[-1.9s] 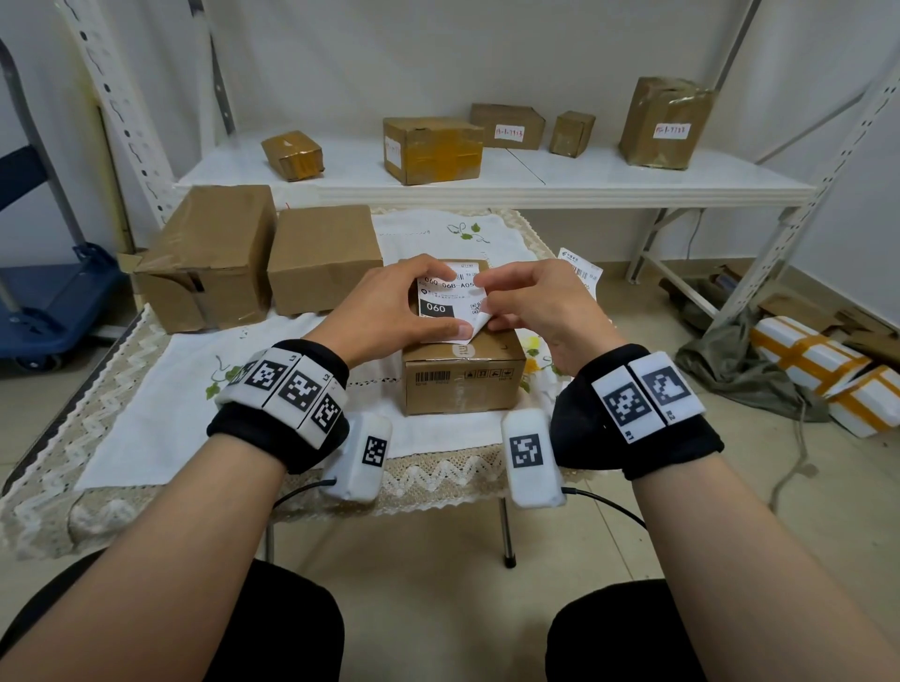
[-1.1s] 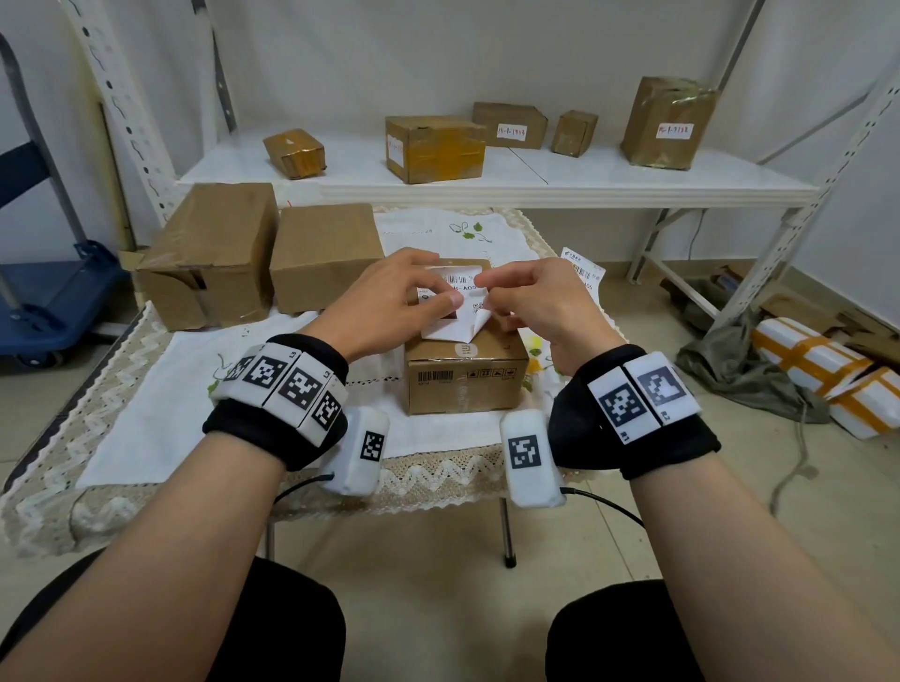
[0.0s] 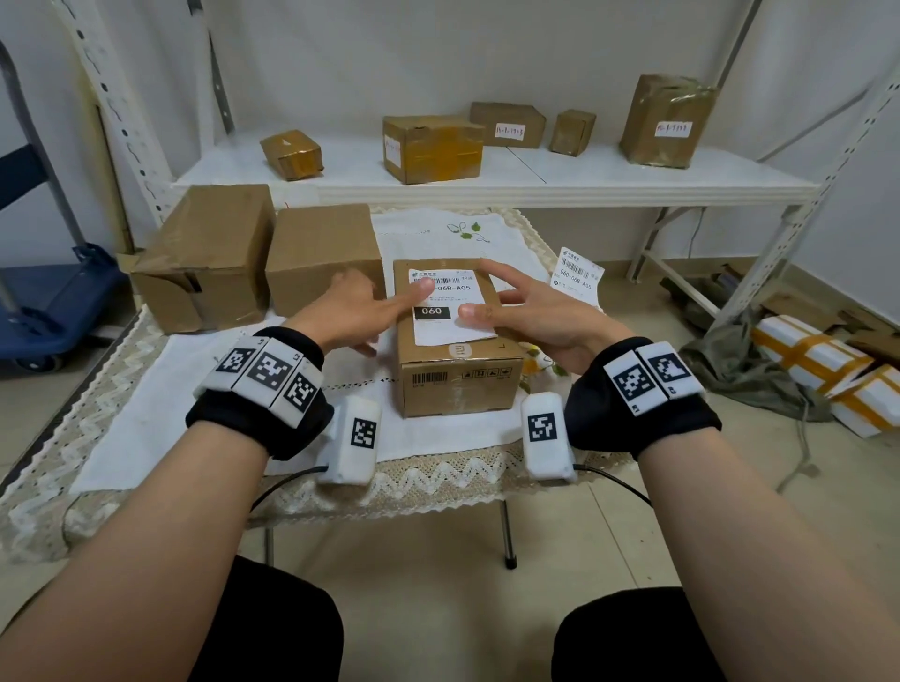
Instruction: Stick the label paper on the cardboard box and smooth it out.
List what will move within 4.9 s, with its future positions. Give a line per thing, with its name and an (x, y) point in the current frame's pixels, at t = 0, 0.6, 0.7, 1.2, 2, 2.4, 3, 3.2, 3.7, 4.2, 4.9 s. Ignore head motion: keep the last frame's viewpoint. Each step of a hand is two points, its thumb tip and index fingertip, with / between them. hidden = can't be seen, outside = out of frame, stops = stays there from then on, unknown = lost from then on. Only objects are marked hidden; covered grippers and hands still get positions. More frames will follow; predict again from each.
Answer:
small taped cardboard box: (456, 340) (460, 276) (465, 276) (474, 299) (476, 287) (474, 283) (487, 311) (486, 309) (483, 319) (494, 331) (495, 340)
white shipping label: (449, 305) (472, 261) (477, 261) (494, 295) (491, 283) (489, 279) (508, 310) (509, 303) (502, 315) (515, 329) (515, 336)
left hand: (441, 284)/(396, 304) (444, 234)/(420, 229) (453, 231)/(433, 226) (482, 252)/(469, 232) (482, 245)/(462, 222) (482, 241)/(466, 218) (504, 267)/(498, 236) (501, 265)/(493, 236) (500, 269)/(496, 239) (515, 283)/(509, 247) (516, 287)/(511, 250)
right hand: (450, 315)/(463, 265) (479, 251)/(526, 192) (483, 239)/(523, 168) (511, 226)/(562, 157) (522, 222)/(577, 161) (512, 218)/(564, 149) (542, 200)/(601, 139) (557, 194)/(619, 138) (507, 217)/(553, 149) (541, 189)/(596, 133) (538, 188)/(591, 130)

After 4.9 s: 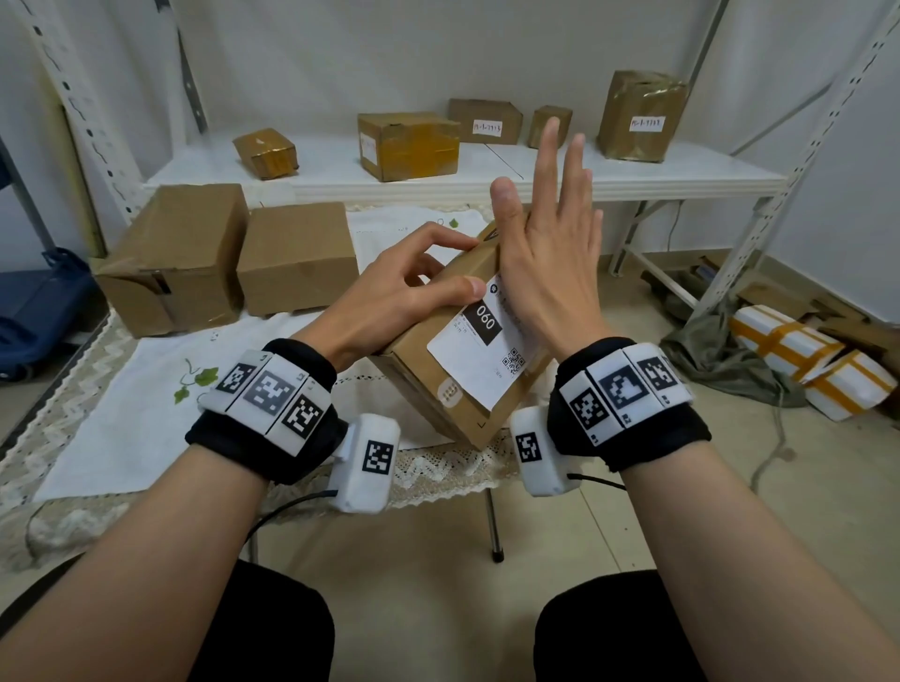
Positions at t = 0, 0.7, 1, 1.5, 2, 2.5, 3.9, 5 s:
small taped cardboard box: (464, 333) (457, 310) (450, 306) (443, 292) (431, 277) (436, 284) (419, 242) (429, 228)
white shipping label: (487, 329) (480, 307) (474, 301) (465, 292) (450, 273) (456, 279) (438, 240) (446, 223)
left hand: (484, 280)/(480, 244) (470, 260)/(464, 230) (463, 258)/(455, 225) (451, 247)/(442, 216) (433, 237)/(423, 207) (432, 244)/(429, 210) (405, 206)/(387, 171) (425, 201)/(395, 161)
right hand: (503, 181)/(555, 124) (496, 191)/(550, 130) (521, 182)/(577, 138) (493, 197)/(545, 140) (475, 201)/(524, 141) (506, 195)/(569, 151) (467, 205)/(521, 143) (426, 220)/(501, 159)

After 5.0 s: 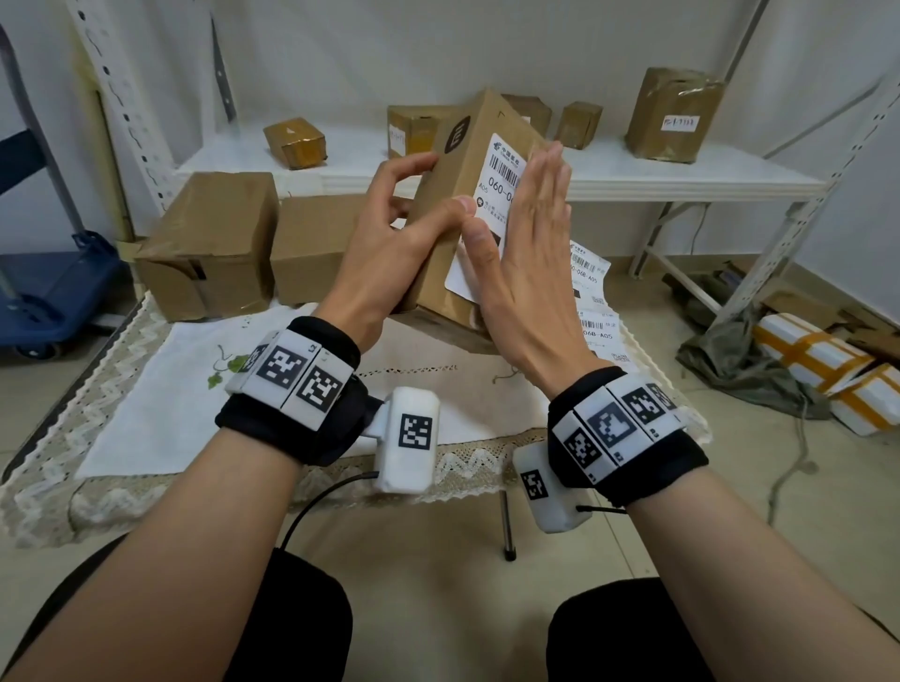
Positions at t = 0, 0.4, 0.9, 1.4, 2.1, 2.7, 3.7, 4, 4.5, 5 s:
small taped cardboard box: (470, 222) (472, 222) (444, 190) (446, 205) (443, 195) (489, 230) (536, 207) (535, 194) (526, 206) (519, 206)
white shipping label: (488, 218) (491, 225) (469, 188) (464, 204) (452, 188) (477, 229) (517, 197) (521, 181) (506, 200) (501, 202)
left hand: (469, 194)/(438, 153) (460, 195)/(427, 153) (436, 175)/(389, 147) (426, 181)/(389, 157) (406, 172)/(382, 152) (427, 147)/(400, 109) (539, 232)/(457, 134) (549, 221)/(473, 125) (502, 216)/(425, 123) (491, 212)/(421, 124)
right hand: (471, 214)/(547, 154) (519, 204)/(579, 157) (454, 231)/(519, 168) (498, 209)/(554, 159) (506, 205)/(546, 181) (497, 219)/(525, 213) (529, 190)/(578, 203) (526, 183)/(568, 197) (519, 191)/(566, 196) (517, 199)/(558, 198)

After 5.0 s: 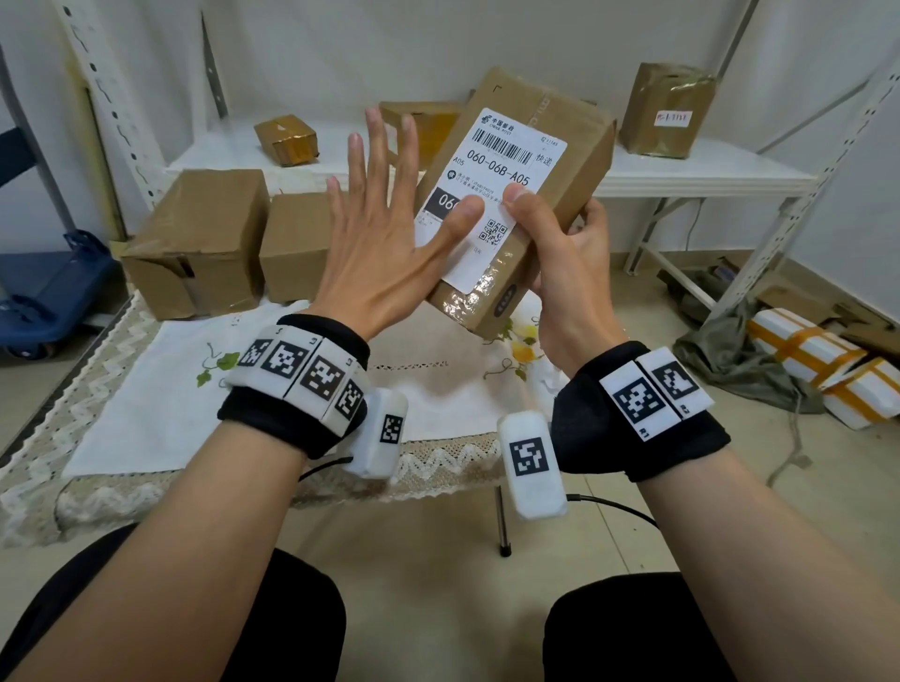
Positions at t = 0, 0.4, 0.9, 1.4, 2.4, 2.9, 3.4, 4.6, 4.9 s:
small taped cardboard box: (506, 201) (523, 201) (520, 205) (511, 204) (469, 227) (455, 236) (444, 250) (466, 241) (495, 223)
white shipping label: (488, 197) (509, 191) (500, 198) (496, 190) (451, 230) (437, 245) (428, 259) (452, 244) (477, 220)
left hand: (477, 207)/(407, 119) (547, 251)/(490, 148) (493, 222)/(424, 136) (518, 226)/(449, 130) (459, 177)/(383, 96) (476, 181)/(400, 92) (467, 162)/(389, 73) (468, 171)/(393, 83) (480, 212)/(425, 129)
right hand: (503, 194)/(547, 194) (512, 186)/(561, 195) (513, 189)/(564, 197) (502, 194)/(548, 193) (470, 215)/(517, 188) (459, 224)/(505, 187) (440, 234)/(490, 189) (464, 222)/(510, 197) (494, 211)/(533, 204)

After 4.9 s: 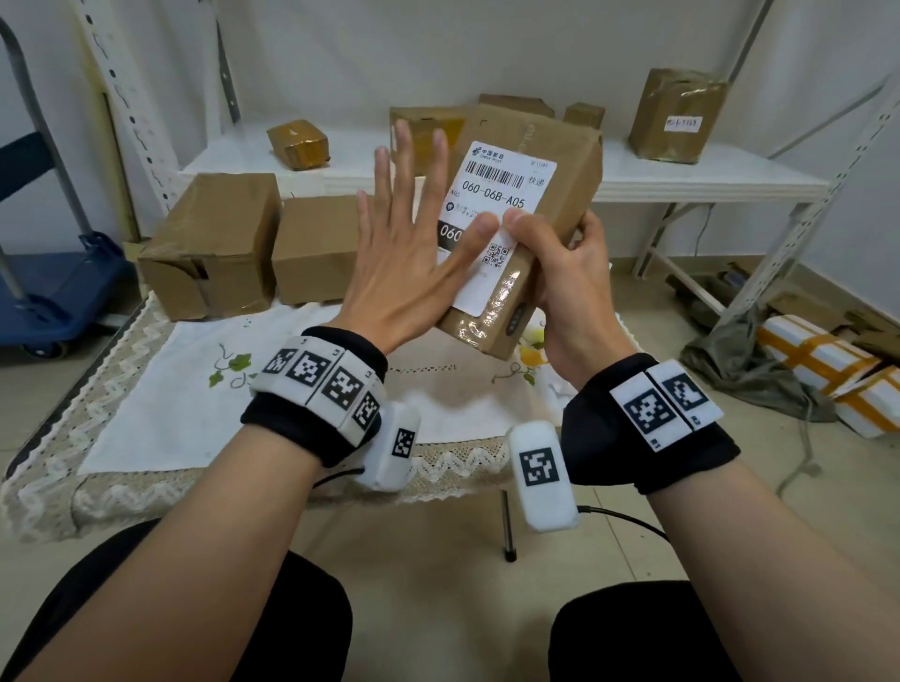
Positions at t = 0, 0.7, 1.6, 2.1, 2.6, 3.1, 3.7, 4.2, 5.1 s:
small taped cardboard box: (506, 228) (538, 221) (529, 215) (517, 219) (542, 217) (498, 214) (480, 213) (448, 199) (480, 223)
white shipping label: (488, 225) (521, 214) (509, 203) (497, 207) (530, 201) (491, 213) (489, 213) (460, 197) (491, 223)
left hand: (492, 217)/(438, 135) (554, 285)/(503, 178) (538, 272)/(492, 177) (489, 233)/(432, 151) (568, 309)/(533, 200) (452, 193)/(394, 158) (477, 202)/(450, 228) (435, 188)/(421, 214) (473, 198)/(460, 225)
right hand: (506, 216)/(544, 209) (533, 199)/(581, 208) (519, 195)/(567, 216) (515, 193)/(563, 207) (542, 196)/(594, 218) (527, 198)/(535, 200) (472, 227)/(522, 153) (474, 238)/(533, 172) (478, 209)/(544, 134)

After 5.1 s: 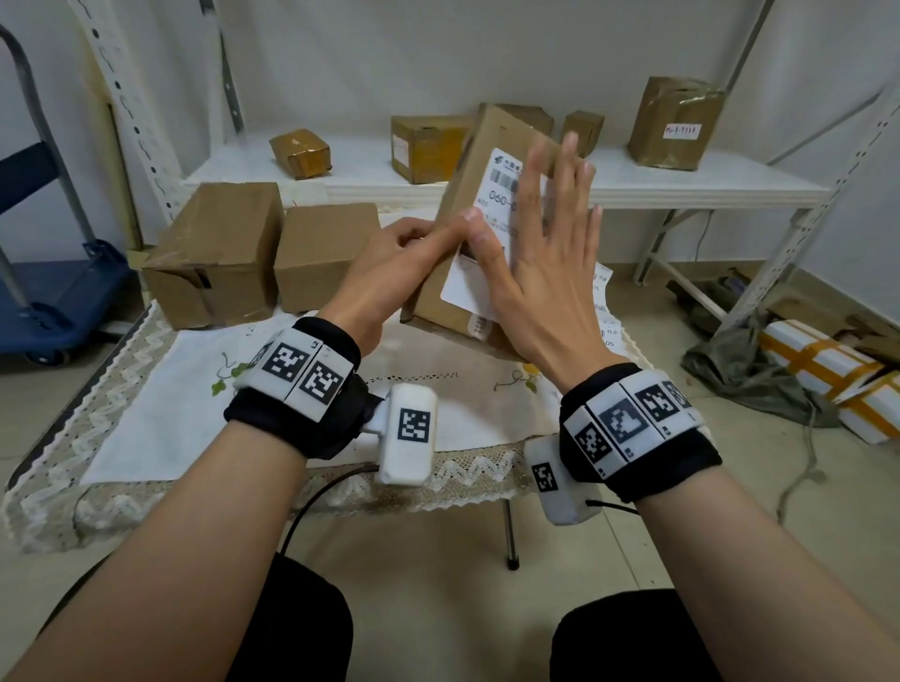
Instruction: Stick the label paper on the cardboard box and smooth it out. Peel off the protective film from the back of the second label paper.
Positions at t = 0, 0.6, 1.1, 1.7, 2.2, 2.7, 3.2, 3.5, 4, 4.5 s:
small taped cardboard box: (481, 232) (494, 255) (495, 284) (459, 218) (454, 223) (462, 232) (460, 227) (464, 255) stops
white shipping label: (492, 232) (504, 260) (501, 300) (466, 211) (454, 212) (462, 205) (460, 202) (461, 227) stops
left hand: (474, 208)/(461, 234) (493, 229)/(474, 247) (506, 242)/(480, 252) (429, 185)/(445, 215) (426, 194)/(447, 229) (445, 219)/(444, 243) (445, 219)/(455, 236) (460, 233)/(469, 250) (390, 213)/(394, 223) (321, 208)/(313, 213)
right hand: (479, 219)/(544, 145) (522, 197)/(583, 129) (512, 192)/(567, 119) (520, 205)/(578, 173) (486, 253)/(489, 260) (491, 237)/(480, 249) (491, 233)/(482, 245) (494, 255)/(493, 263) (504, 242)/(513, 242) (392, 264)/(391, 261)

